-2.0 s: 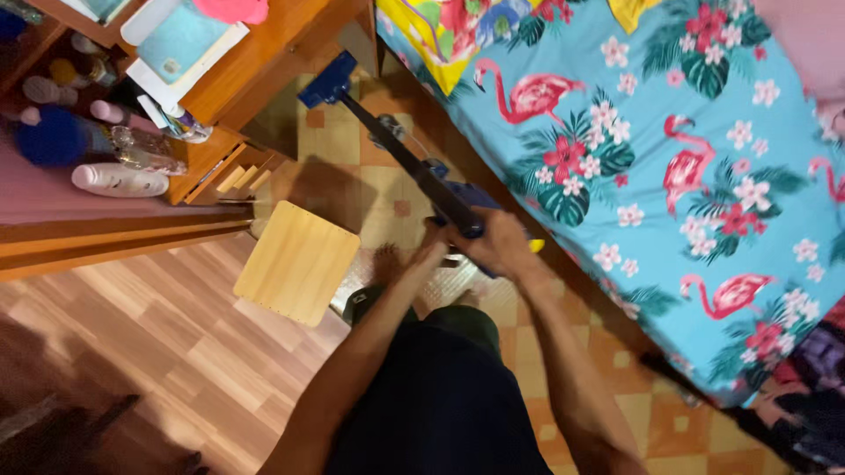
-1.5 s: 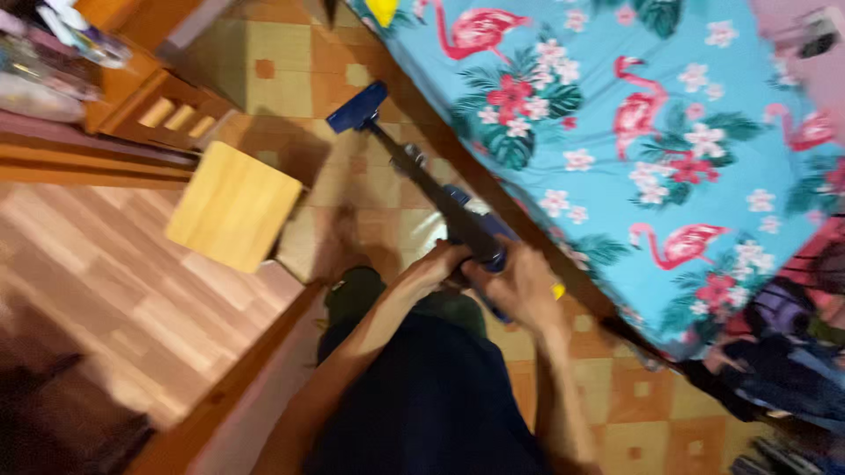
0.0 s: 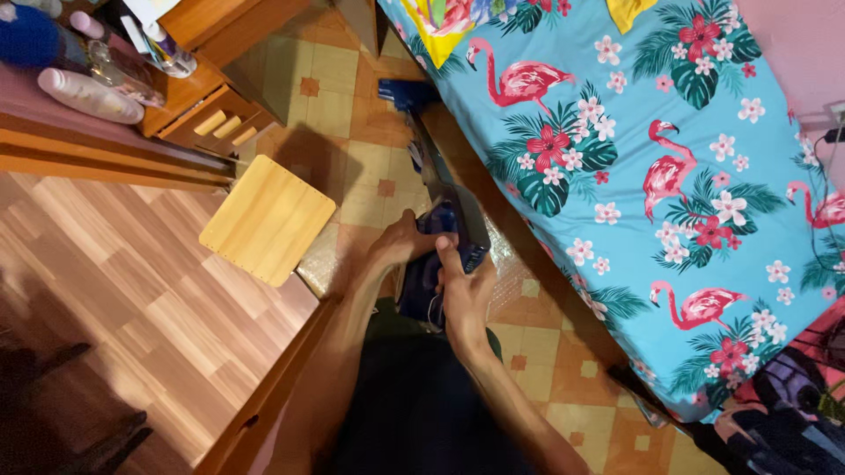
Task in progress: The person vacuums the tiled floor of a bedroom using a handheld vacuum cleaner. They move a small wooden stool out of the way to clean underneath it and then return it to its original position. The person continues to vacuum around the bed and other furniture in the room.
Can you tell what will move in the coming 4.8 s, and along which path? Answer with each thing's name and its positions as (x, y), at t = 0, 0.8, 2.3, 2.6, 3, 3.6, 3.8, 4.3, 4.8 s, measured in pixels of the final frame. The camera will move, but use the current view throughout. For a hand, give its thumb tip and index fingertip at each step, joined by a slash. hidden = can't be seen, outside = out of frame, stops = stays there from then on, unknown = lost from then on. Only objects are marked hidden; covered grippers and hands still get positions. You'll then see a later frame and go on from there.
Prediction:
blue and black stick vacuum cleaner: (444, 205) (422, 175) (541, 371) (548, 351) (613, 381) (647, 419) (625, 390) outside (657, 462)
left hand: (451, 240)/(410, 220) (418, 215)/(423, 208) (547, 395)/(521, 387) (544, 368)/(529, 366) (614, 406)/(602, 419) (633, 438)/(590, 430) (618, 415)/(579, 395) (666, 467)/(618, 454) (637, 453)/(588, 396)
right hand: (441, 241)/(444, 247) (405, 226)/(407, 221) (576, 438)/(587, 390) (579, 426)/(594, 380) (663, 462)/(680, 418) outside/(702, 465) (643, 450)/(667, 429) outside outside

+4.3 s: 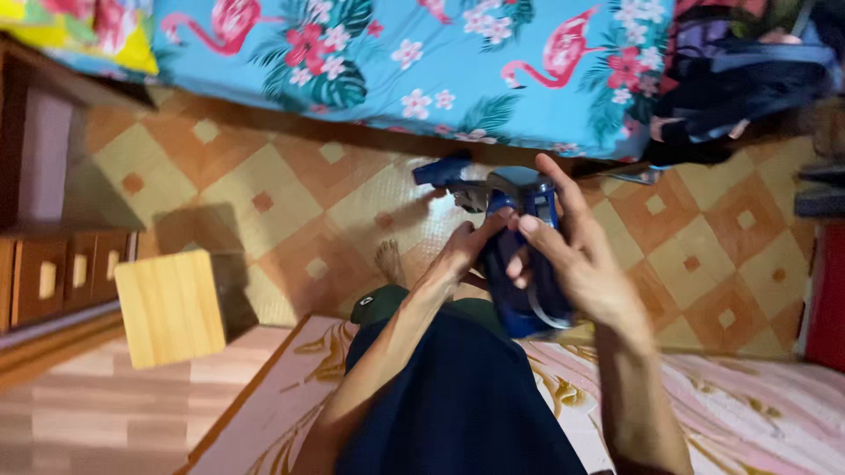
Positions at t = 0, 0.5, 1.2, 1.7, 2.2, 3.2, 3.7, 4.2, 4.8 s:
blue and black stick vacuum cleaner: (502, 205) (519, 213) (520, 194) (546, 171) (491, 174) (506, 202) (475, 249) (539, 280) (505, 284)
left hand: (501, 211)/(495, 235) (512, 221)/(469, 213) (501, 209)/(490, 216) (517, 193)/(514, 155) (461, 204)/(469, 202) (461, 226)/(474, 199) (427, 252)/(454, 225) (488, 280)/(500, 262) (438, 288)/(465, 260)
right hand: (526, 222)/(540, 160) (523, 229)/(566, 201) (505, 209)/(569, 194) (546, 172)/(594, 163) (525, 180)/(535, 180) (495, 201)/(526, 219) (466, 249)/(483, 278) (534, 279)/(552, 306) (492, 286)/(511, 311)

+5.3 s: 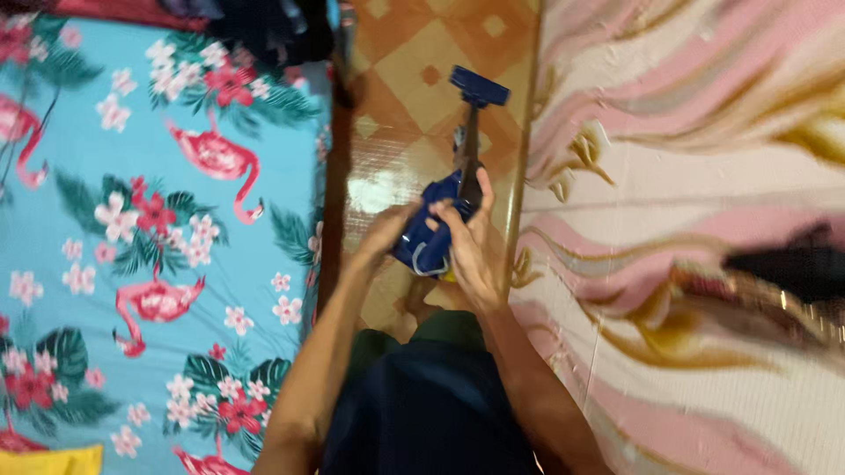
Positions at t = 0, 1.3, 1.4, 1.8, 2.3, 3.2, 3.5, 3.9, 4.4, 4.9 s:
blue and black stick vacuum cleaner: (459, 185) (286, 166) (289, 173) (273, 178) stops
left hand: (415, 203)/(423, 216) (224, 198)/(232, 197) (231, 209)/(241, 209) (188, 313)/(203, 298) outside/(348, 467) outside outside (504, 465)/(518, 459) outside outside
right hand: (443, 209)/(480, 178) (237, 182)/(241, 177) (239, 187)/(241, 184) (262, 226)/(257, 226) (273, 409)/(274, 419) outside outside outside outside outside

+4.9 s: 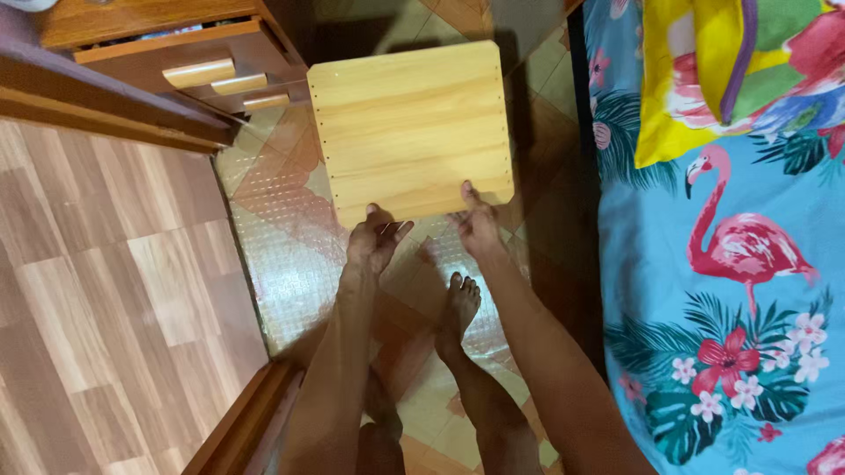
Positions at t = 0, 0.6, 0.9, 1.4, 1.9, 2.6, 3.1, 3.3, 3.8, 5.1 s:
small light wooden stool: (412, 132) (425, 38) (425, 20) (454, 17) stops
left hand: (382, 213)/(376, 214) (384, 107)/(387, 104) (364, 57)/(383, 78) (486, 332)/(514, 350) outside outside outside outside outside outside
right hand: (467, 184)/(458, 182) (478, 79)/(473, 78) (476, 39)/(469, 39) (593, 317)/(588, 303) outside outside outside outside outside outside

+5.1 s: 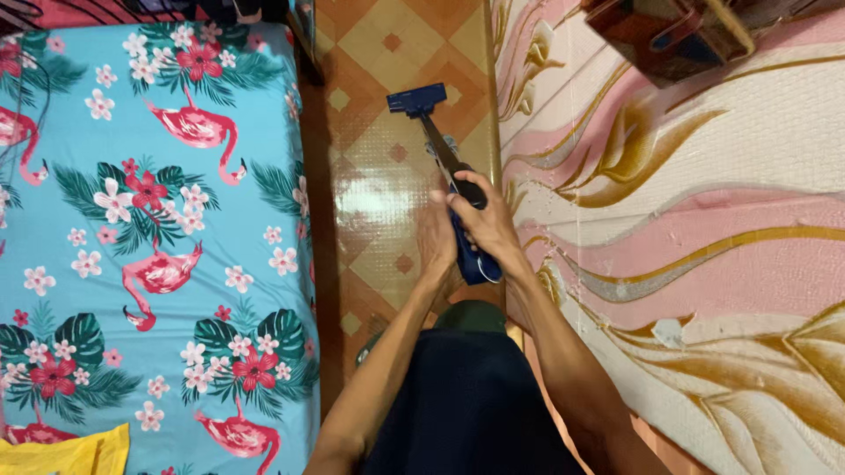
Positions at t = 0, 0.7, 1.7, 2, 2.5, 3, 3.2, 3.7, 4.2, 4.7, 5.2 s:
blue and black stick vacuum cleaner: (452, 172) (402, 228) (396, 202) (354, 169) (424, 153) (383, 176) (410, 175) (418, 187) (330, 159) (342, 192) (331, 161)
left hand: (437, 195)/(445, 197) (403, 240)/(437, 234) (381, 198)/(402, 196) (329, 154)/(334, 161) (419, 147)/(468, 157) (380, 183)/(417, 179) (413, 173)/(455, 179) (402, 175)/(443, 201) (336, 175)/(360, 179) (356, 210)/(362, 211) (352, 182)/(354, 167)
right hand: (451, 199)/(454, 178) (398, 283)/(386, 259) (402, 229)/(392, 187) (373, 194)/(361, 155) (460, 159)/(426, 126) (414, 201)/(380, 164) (454, 193)/(429, 156) (424, 192)/(408, 161) (317, 182)/(315, 164) (295, 187)/(318, 170) (289, 175)/(293, 160)

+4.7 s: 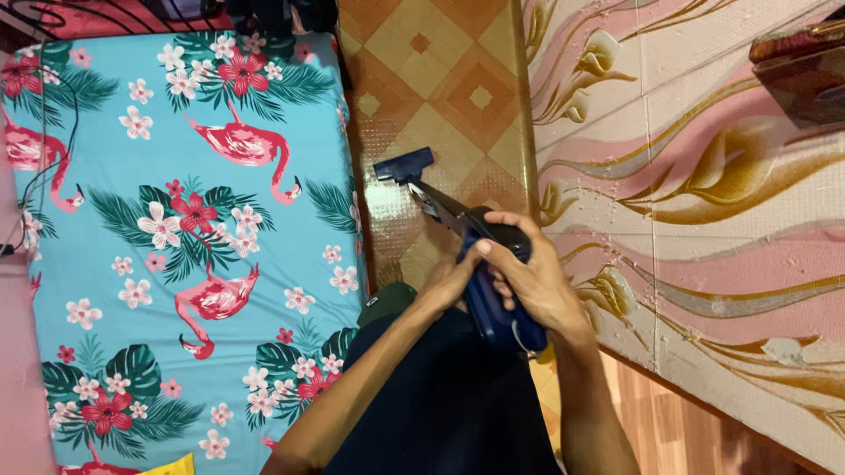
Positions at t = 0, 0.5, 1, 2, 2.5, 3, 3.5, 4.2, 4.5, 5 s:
blue and black stick vacuum cleaner: (470, 230) (439, 194) (533, 273) (635, 352) (686, 403) (604, 261) (574, 112) outside outside outside
left hand: (480, 246)/(466, 241) (450, 210)/(444, 193) (537, 303)/(531, 268) (621, 383)/(618, 370) (673, 414)/(662, 392) (581, 291)/(562, 280) (567, 155)/(571, 165) (590, 3)/(579, 44) outside/(556, 1) outside
right hand: (480, 243)/(485, 220) (434, 220)/(441, 205) (540, 297)/(550, 281) (672, 427)/(669, 393) (737, 468)/(736, 436) (621, 309)/(628, 283) (569, 138)/(582, 112) (562, 12)/outside outside outside

